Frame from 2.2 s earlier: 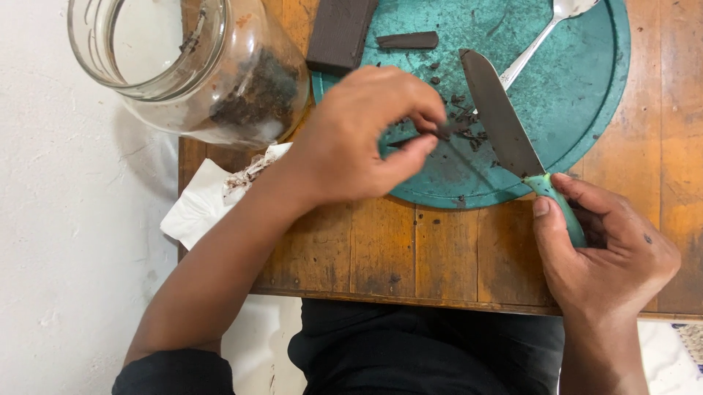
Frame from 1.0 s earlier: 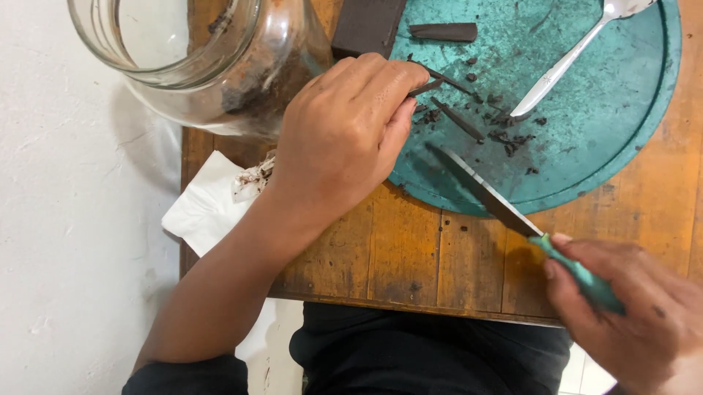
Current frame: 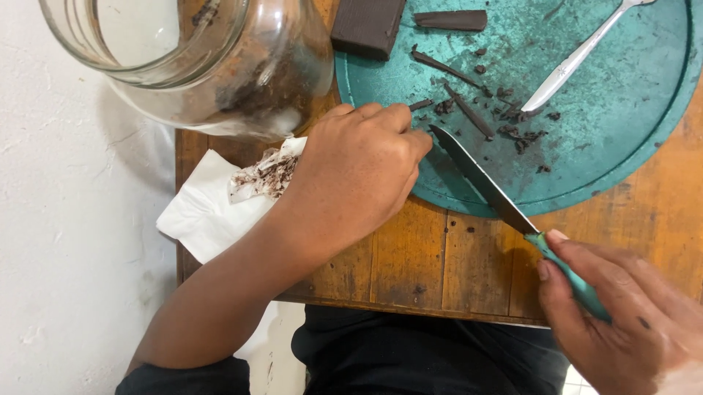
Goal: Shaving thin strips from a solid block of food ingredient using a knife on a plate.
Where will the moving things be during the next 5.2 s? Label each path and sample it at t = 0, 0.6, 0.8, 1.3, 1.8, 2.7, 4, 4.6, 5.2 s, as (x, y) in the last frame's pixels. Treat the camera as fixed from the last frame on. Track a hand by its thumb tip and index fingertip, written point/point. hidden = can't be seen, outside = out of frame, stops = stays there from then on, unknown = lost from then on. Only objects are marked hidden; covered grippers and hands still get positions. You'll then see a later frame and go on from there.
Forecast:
knife with teal handle: (521, 223) (509, 224) (503, 220) (501, 219) (491, 208) (500, 217) (500, 214) (493, 209) (504, 215)
left hand: (401, 150)/(399, 168) (406, 158)/(398, 169) (400, 157)/(392, 176) (402, 158)/(392, 175) (402, 160)/(394, 175) (393, 155)/(403, 166) (407, 163)/(406, 168) (400, 158)/(401, 169) (402, 152)/(407, 163)
right hand: (541, 261)/(557, 239) (534, 271)/(534, 242) (530, 271)/(526, 242) (527, 274)/(528, 243) (519, 244)/(516, 228) (527, 244)/(521, 240) (527, 251)/(524, 239) (521, 235)/(517, 228) (526, 257)/(534, 241)

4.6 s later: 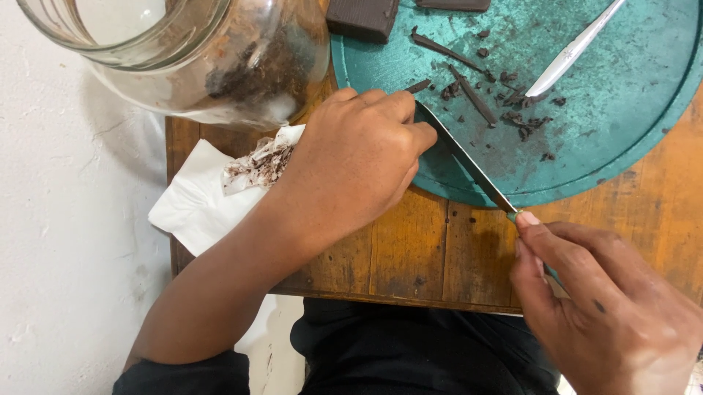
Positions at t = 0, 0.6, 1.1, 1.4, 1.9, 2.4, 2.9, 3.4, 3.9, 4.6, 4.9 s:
knife with teal handle: (499, 199) (509, 204) (508, 204) (514, 200) (504, 203) (503, 202) (496, 187) (495, 197) (496, 200) (490, 197) (485, 190)
left hand: (402, 147)/(402, 157) (404, 140)/(409, 152) (410, 140)/(399, 150) (410, 139)/(401, 152) (408, 139)/(397, 155) (408, 135)/(395, 155) (408, 138)/(397, 154) (410, 137)/(403, 151) (416, 137)/(406, 144) (418, 141)/(403, 138) (421, 144)/(402, 131)
right hand: (527, 225)/(524, 218) (532, 248)/(541, 231) (538, 237)/(539, 230) (543, 233)/(547, 228) (533, 237)/(530, 225) (527, 234)/(535, 225) (526, 214)/(521, 201) (525, 225)/(524, 215) (516, 240)/(527, 221) (521, 230)/(518, 215) (512, 217)/(512, 208)

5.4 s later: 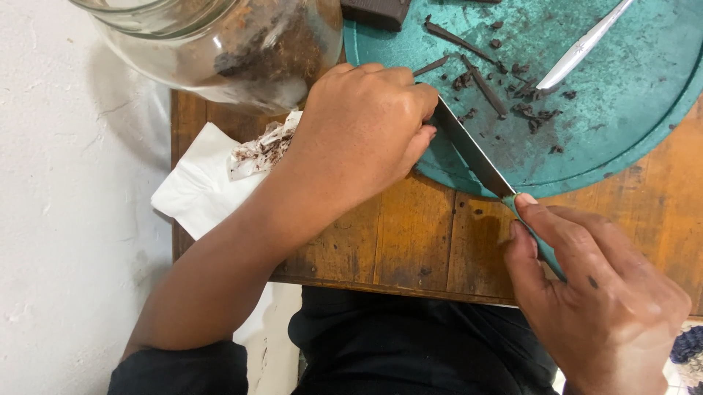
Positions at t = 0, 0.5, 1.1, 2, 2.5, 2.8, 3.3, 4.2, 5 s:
knife with teal handle: (495, 183) (495, 185) (498, 191) (486, 182) (484, 184) (475, 189) (475, 196) (504, 185) (504, 186)
left hand: (431, 132)/(409, 121) (429, 135)/(403, 123) (420, 144)/(401, 129) (394, 149)/(376, 166) (396, 151)/(382, 160) (397, 152)/(377, 162) (390, 150)/(372, 158) (401, 142)/(418, 126) (408, 149)/(400, 150)
right hand: (523, 210)/(523, 202) (523, 207)/(520, 213) (524, 227)/(525, 216) (514, 212)/(515, 205) (514, 214)/(511, 211) (504, 211)/(500, 213) (503, 219)/(500, 219) (534, 215)/(537, 210) (534, 217)/(537, 212)

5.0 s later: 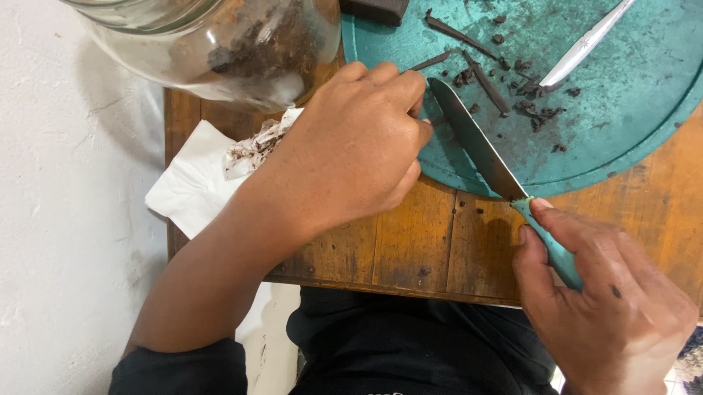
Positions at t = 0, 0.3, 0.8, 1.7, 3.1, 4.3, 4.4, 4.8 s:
knife with teal handle: (506, 184) (507, 173) (499, 174) (498, 176) (553, 160) (467, 117) (465, 121) (476, 114)
left hand: (409, 147)/(400, 147) (405, 146)/(400, 148) (406, 141)/(395, 153) (403, 141)/(394, 154) (463, 140)/(431, 137) (461, 133)/(412, 168) (459, 135)/(413, 166) (465, 138)/(420, 165)
right hand: (537, 217)/(540, 211) (535, 196)/(532, 202) (530, 198)/(527, 201) (528, 198)/(524, 200) (565, 194)/(582, 207) (568, 69)/(497, 21) (541, 86)/(506, 44) (540, 73)/(511, 41)

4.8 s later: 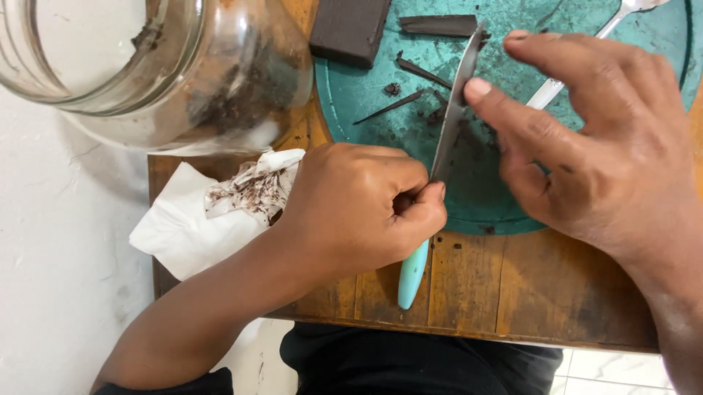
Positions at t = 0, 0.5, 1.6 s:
knife with teal handle: (442, 167) (438, 162) (431, 155)
left hand: (432, 189)/(389, 216) (428, 188)/(386, 211) (422, 174)/(375, 208)
right hand: (507, 120)/(475, 94) (497, 119)/(484, 82) (487, 144)/(457, 155)

